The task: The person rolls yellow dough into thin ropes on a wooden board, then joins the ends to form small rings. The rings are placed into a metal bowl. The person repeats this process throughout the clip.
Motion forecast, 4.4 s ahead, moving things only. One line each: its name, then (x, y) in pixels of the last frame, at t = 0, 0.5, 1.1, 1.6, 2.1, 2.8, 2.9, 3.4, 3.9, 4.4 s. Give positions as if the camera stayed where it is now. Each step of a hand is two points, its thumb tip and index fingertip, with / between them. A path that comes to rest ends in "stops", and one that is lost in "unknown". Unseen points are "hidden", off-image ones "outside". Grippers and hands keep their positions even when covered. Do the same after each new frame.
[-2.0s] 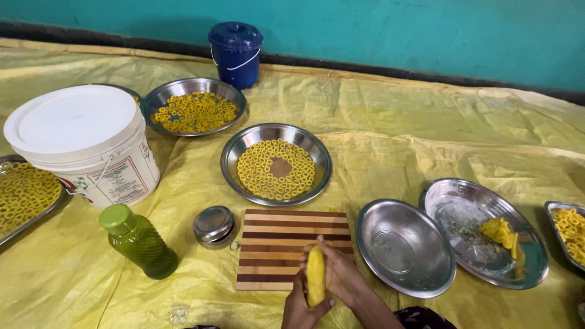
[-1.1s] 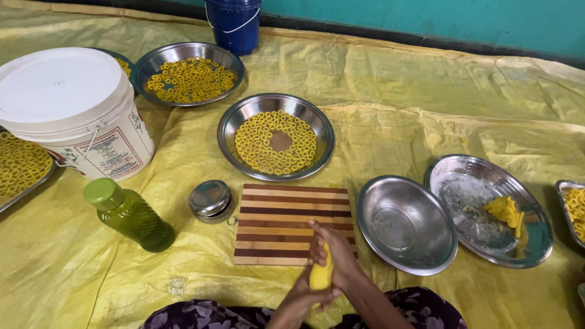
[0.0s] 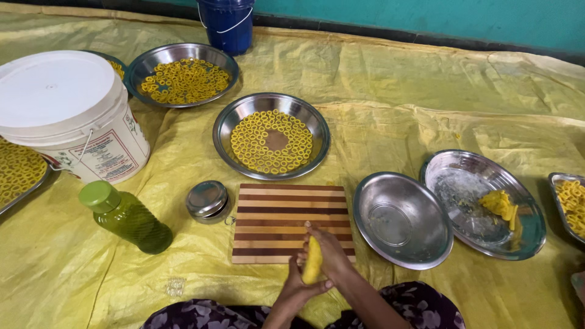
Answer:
yellow dough piece: (313, 261) (314, 273) (317, 266) (316, 262) (312, 260) (320, 274) (323, 284) (322, 283) (327, 287) (330, 281)
left hand: (330, 279)/(303, 253) (334, 278)/(311, 251) (327, 284)/(308, 258) (330, 282)/(308, 252) (333, 280)/(317, 254) (334, 303)/(338, 288) (337, 295)/(340, 285) (334, 299)/(328, 280) (332, 302)/(330, 286) (338, 298)/(329, 286)
right hand: (306, 221)/(306, 236) (309, 225)/(305, 232) (318, 229)/(311, 236) (317, 227)/(310, 232) (310, 231)/(302, 240) (317, 243)/(307, 251) (309, 236)/(306, 248) (315, 232)/(310, 247) (320, 237)/(322, 253) (330, 228)/(327, 240)

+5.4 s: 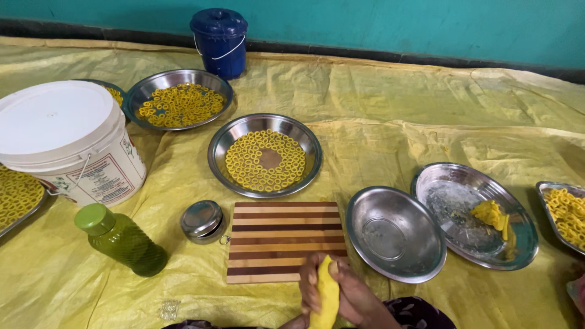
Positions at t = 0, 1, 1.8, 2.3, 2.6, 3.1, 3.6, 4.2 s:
yellow dough piece: (326, 294) (327, 303) (311, 284) (306, 283) (323, 290) (317, 291) (322, 294) (271, 297)
left hand: outside/(330, 295) outside/(333, 296) (332, 317)/(312, 278) (322, 308)/(306, 279) (335, 327)/(333, 296) (339, 328)/(336, 305) (338, 323)/(336, 300) (262, 277)/(268, 262)
right hand: (333, 265)/(316, 273) (320, 252)/(320, 269) (319, 242)/(309, 250) (310, 245)/(300, 255) (312, 247)/(306, 257) (301, 255)/(294, 267) (308, 243)/(304, 256) (288, 293)/(282, 284)

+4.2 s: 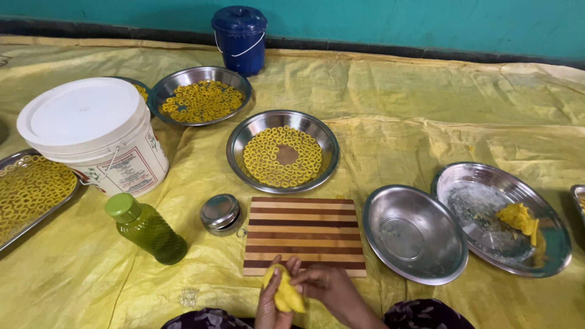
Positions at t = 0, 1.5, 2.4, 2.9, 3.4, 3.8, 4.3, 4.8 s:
yellow dough piece: (283, 291) (318, 280) (323, 277) (338, 280) (338, 285) (338, 296) (333, 297) (326, 284)
left hand: (275, 271)/(280, 257) (339, 289)/(309, 250) (353, 285)/(328, 252) (354, 295)/(328, 259) (353, 309)/(324, 265) (355, 309)/(331, 271) (334, 305)/(328, 274) (337, 295)/(330, 267)
right hand: (299, 287)/(294, 278) (348, 244)/(324, 252) (335, 251)/(322, 255) (354, 238)/(341, 258) (349, 237)/(332, 259) (328, 244)/(324, 274) (326, 264)/(314, 280) (322, 260)/(312, 263)

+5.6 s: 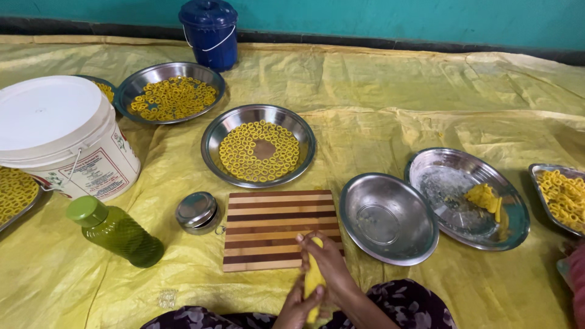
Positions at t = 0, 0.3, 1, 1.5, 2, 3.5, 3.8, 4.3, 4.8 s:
yellow dough piece: (314, 279) (317, 278) (319, 288) (320, 285) (317, 285) (306, 280) (318, 292) (314, 281) (318, 286)
left hand: (318, 286)/(315, 278) (318, 288)/(318, 277) (318, 288)/(324, 289) (315, 288)/(328, 287) (320, 286)/(324, 281) (296, 274)/(306, 274) (318, 287)/(327, 290) (308, 281)/(317, 292) (314, 288)/(324, 292)
right hand: (301, 240)/(302, 243) (311, 238)/(301, 245) (295, 240)/(297, 257) (302, 240)/(302, 250) (300, 238)/(301, 256) (310, 235)/(301, 242) (296, 238)/(301, 260) (302, 230)/(299, 251) (307, 232)/(300, 254)

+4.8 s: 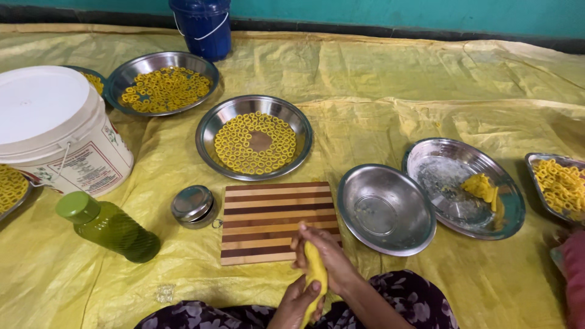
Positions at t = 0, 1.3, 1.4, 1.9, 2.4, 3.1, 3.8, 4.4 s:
yellow dough piece: (316, 278) (304, 269) (298, 270) (300, 271) (308, 275) (293, 275) (301, 276) (301, 276)
left hand: (311, 279)/(322, 284) (292, 267)/(308, 277) (289, 267)/(302, 274) (293, 266)/(305, 277) (301, 270)/(310, 276) (296, 274)/(300, 273) (302, 279)/(308, 273) (302, 278)/(309, 275)
right hand: (305, 224)/(299, 246) (296, 223)/(296, 234) (300, 225)/(296, 233) (299, 226)/(295, 234) (301, 227)/(300, 237) (289, 237)/(287, 239) (297, 239)/(288, 245) (299, 232)/(291, 239)

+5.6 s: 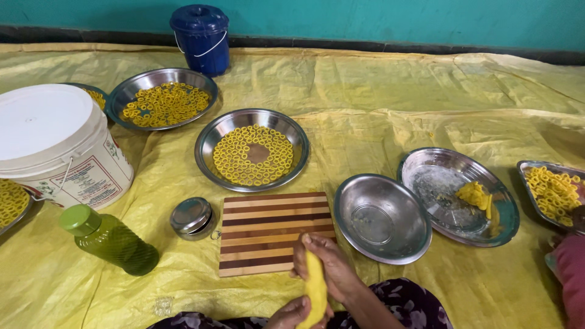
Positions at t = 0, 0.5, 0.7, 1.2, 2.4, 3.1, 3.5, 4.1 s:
yellow dough piece: (315, 289) (314, 282) (312, 284) (312, 288) (303, 284) (252, 303) (302, 265) (257, 283)
left hand: (312, 302)/(328, 312) (304, 291)/(324, 300) (298, 282)/(310, 289) (307, 292)/(313, 291) (294, 286)/(306, 285) (247, 276)/(244, 268) (234, 278)/(261, 249) (278, 283)/(256, 255)
right hand: (308, 246)/(304, 257) (309, 233)/(303, 246) (306, 231)/(304, 244) (303, 241)/(301, 253) (313, 232)/(299, 247) (278, 267)/(274, 255) (298, 237)/(300, 235) (292, 244)/(282, 251)

